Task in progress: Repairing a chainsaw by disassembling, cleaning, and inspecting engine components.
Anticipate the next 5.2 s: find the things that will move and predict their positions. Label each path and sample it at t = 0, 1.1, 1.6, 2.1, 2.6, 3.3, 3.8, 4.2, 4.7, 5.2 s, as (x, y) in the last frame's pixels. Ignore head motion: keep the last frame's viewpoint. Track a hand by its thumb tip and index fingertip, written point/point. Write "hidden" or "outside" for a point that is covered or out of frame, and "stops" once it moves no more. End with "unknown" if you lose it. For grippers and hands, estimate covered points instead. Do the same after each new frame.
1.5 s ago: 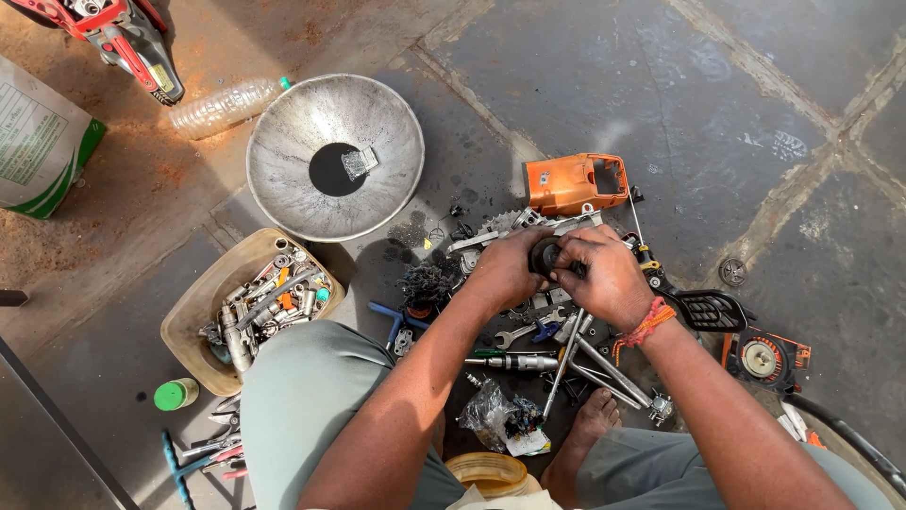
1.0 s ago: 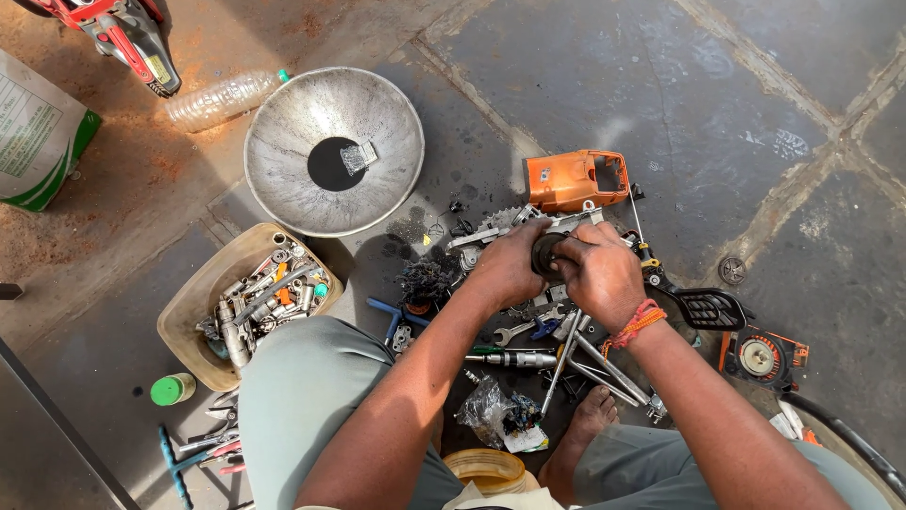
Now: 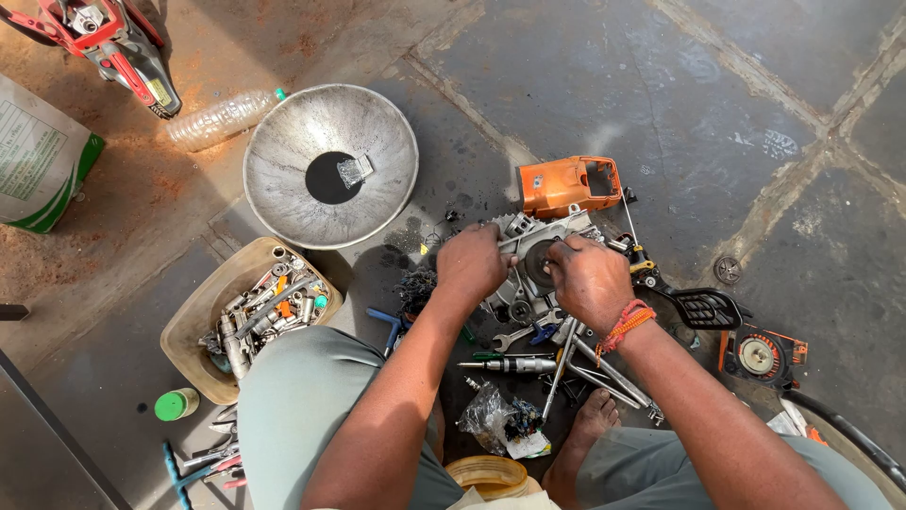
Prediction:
grey chainsaw crankcase with piston: (527, 264) (507, 253) (516, 257) (515, 255) (516, 256) (519, 255) (515, 248) (511, 251) (511, 251) (518, 251)
dark round clutch drum: (542, 262) (551, 278) (550, 277) (549, 277) (552, 276) stops
left hand: (517, 262)/(498, 242) (531, 309)/(521, 282) (520, 241)/(509, 222) (514, 253)/(506, 224) (515, 261)/(508, 223) (529, 255)/(506, 221) (544, 260)/(490, 234) (540, 258)/(491, 239) (538, 256)/(488, 236) (546, 258)/(486, 234)
right hand: (551, 269)/(552, 259) (549, 287)/(550, 281) (544, 281)/(544, 281) (538, 290)/(545, 282) (538, 289)/(544, 279) (537, 290)/(543, 282) (554, 283)/(558, 267) (545, 284)/(559, 257) (601, 263)/(599, 253) (606, 271)/(594, 253)

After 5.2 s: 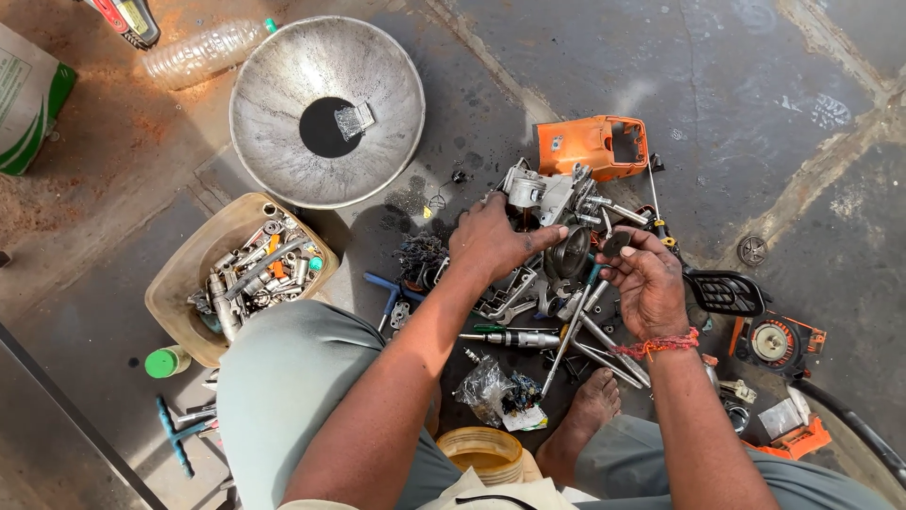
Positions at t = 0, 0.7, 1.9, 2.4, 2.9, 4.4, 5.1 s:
thin dark metal washer: (617, 244) (584, 255) (583, 256) (580, 256) (585, 255) hidden hidden
left hand: (566, 238)/(500, 204) (576, 241)/(507, 205) (579, 241)/(509, 205) (578, 243)/(510, 204) (571, 241)/(508, 207) (561, 233)/(527, 195) (539, 219)/(522, 194)
right hand: (631, 252)/(619, 231) (578, 263)/(581, 251) (586, 272)/(587, 249) (581, 266)/(584, 247) (579, 256)/(587, 247) (579, 256)/(586, 247) (711, 237)/(725, 212)

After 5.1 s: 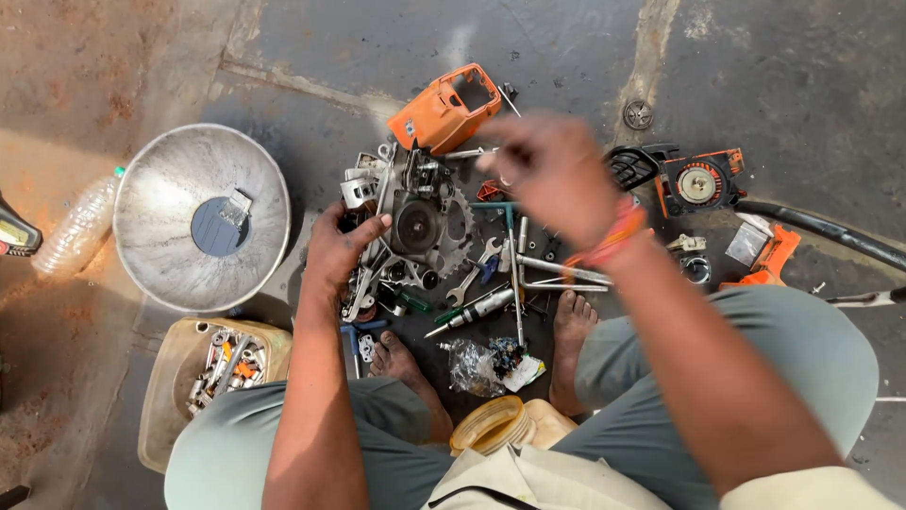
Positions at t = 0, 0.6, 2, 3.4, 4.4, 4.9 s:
grey chainsaw crankcase with piston: (396, 227) (399, 226) (403, 219) (401, 217) (394, 207) (394, 208)
round three-shoe clutch: hidden hidden (695, 178) (589, 154) (418, 221) (416, 221)
left hand: (385, 221)/(370, 205) (393, 224)/(376, 212) (399, 214)/(370, 201) (410, 212)/(359, 200) (417, 210)/(358, 154) (416, 208)/(358, 154)
right hand: (483, 164)/(483, 136) (665, 348)/(665, 333) (676, 185)/(686, 177) (611, 97)/(543, 141) (414, 243)/(424, 188) (417, 250)/(412, 187)

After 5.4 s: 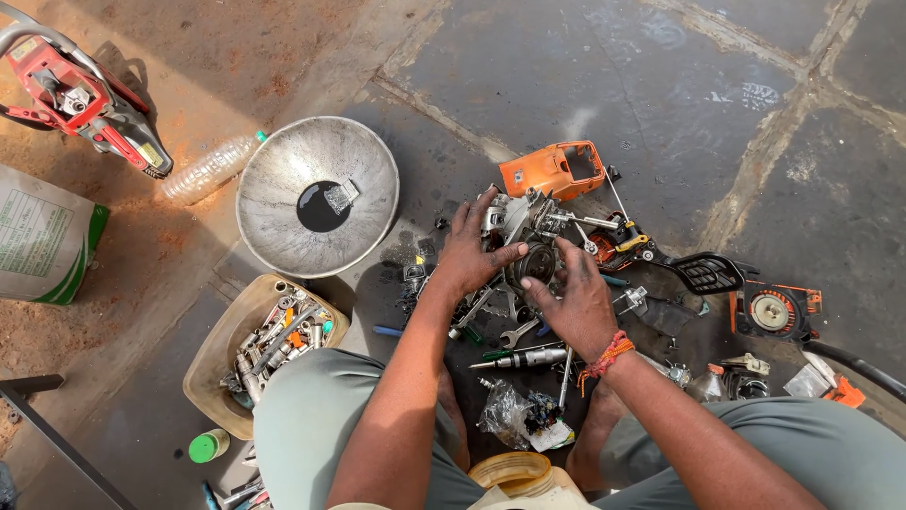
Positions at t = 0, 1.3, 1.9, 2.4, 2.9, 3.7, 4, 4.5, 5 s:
round three-shoe clutch: (534, 265) (532, 267) (531, 262) (531, 264) (530, 267) (531, 267) (529, 266) (536, 262) (556, 273)
left hand: (529, 254)/(492, 190) (526, 253)/(488, 188) (527, 254)/(491, 189) (529, 250)/(491, 189) (529, 251)/(493, 190) (523, 244)/(488, 192) (523, 242)/(488, 191) (522, 232)/(484, 187) (520, 237)/(521, 204)
right hand: (524, 287)/(554, 241) (541, 291)/(550, 247) (524, 282)/(542, 243) (530, 272)/(543, 265) (540, 279)/(535, 270) (543, 287)/(546, 249) (526, 293)/(546, 244) (538, 263)/(557, 251) (567, 267)/(558, 257)

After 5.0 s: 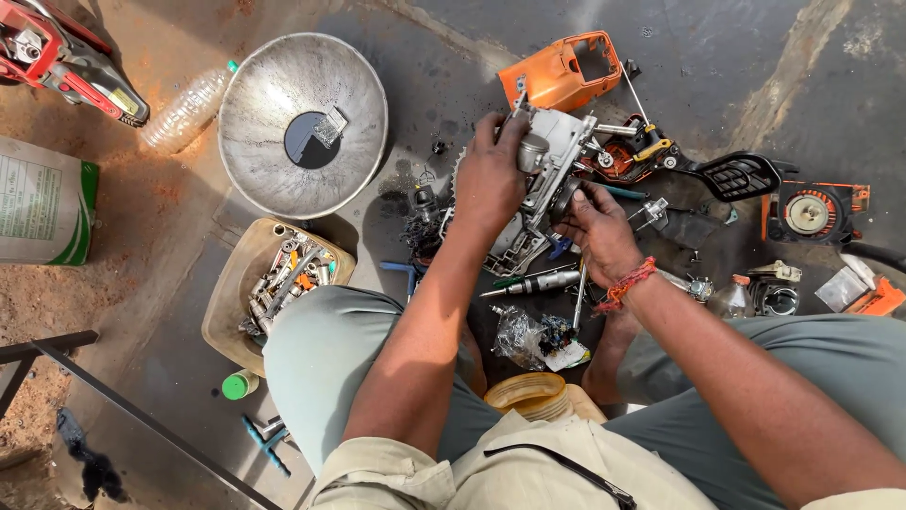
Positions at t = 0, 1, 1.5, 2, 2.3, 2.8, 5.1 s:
round three-shoe clutch: (568, 198) hidden hidden hidden hidden hidden (532, 153)
left hand: (524, 161)/(522, 122) (706, 410)/(658, 288) outside/(728, 453) (584, 300)/(582, 195) (248, 198)/(269, 157) (244, 340)/(253, 339) unknown
right hand: (579, 191)/(570, 180) (611, 216)/(620, 213) (609, 222)/(618, 217) (604, 227)/(615, 221) (604, 228)/(613, 218) (623, 221)/(631, 209) (705, 447)/(734, 451)

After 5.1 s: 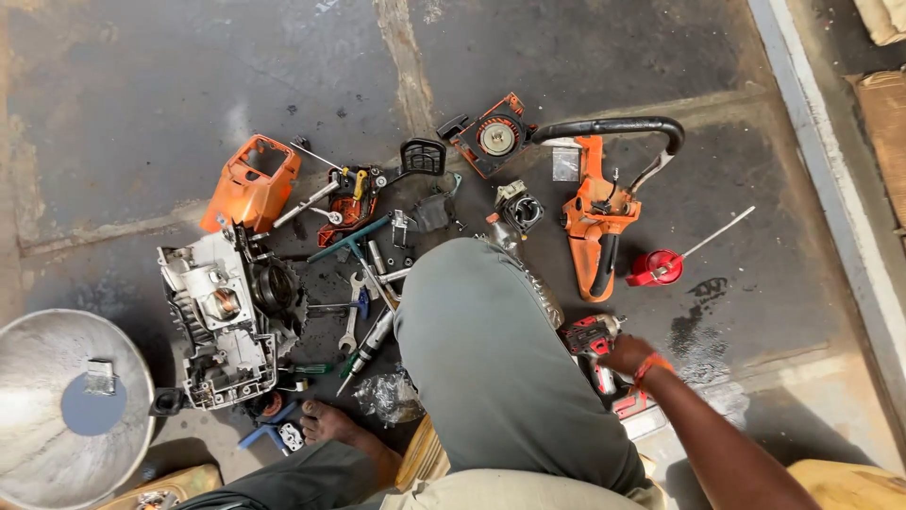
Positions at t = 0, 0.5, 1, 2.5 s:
long steel socket: hidden (203, 429) (23, 437) (93, 357)
red and black cordless impact wrench: (600, 357) (634, 286) (385, 40) (202, 300)
right hand: (592, 360)/(616, 340) (616, 323)/(639, 293) (369, 127)/(366, 95) (233, 372)/(172, 323)

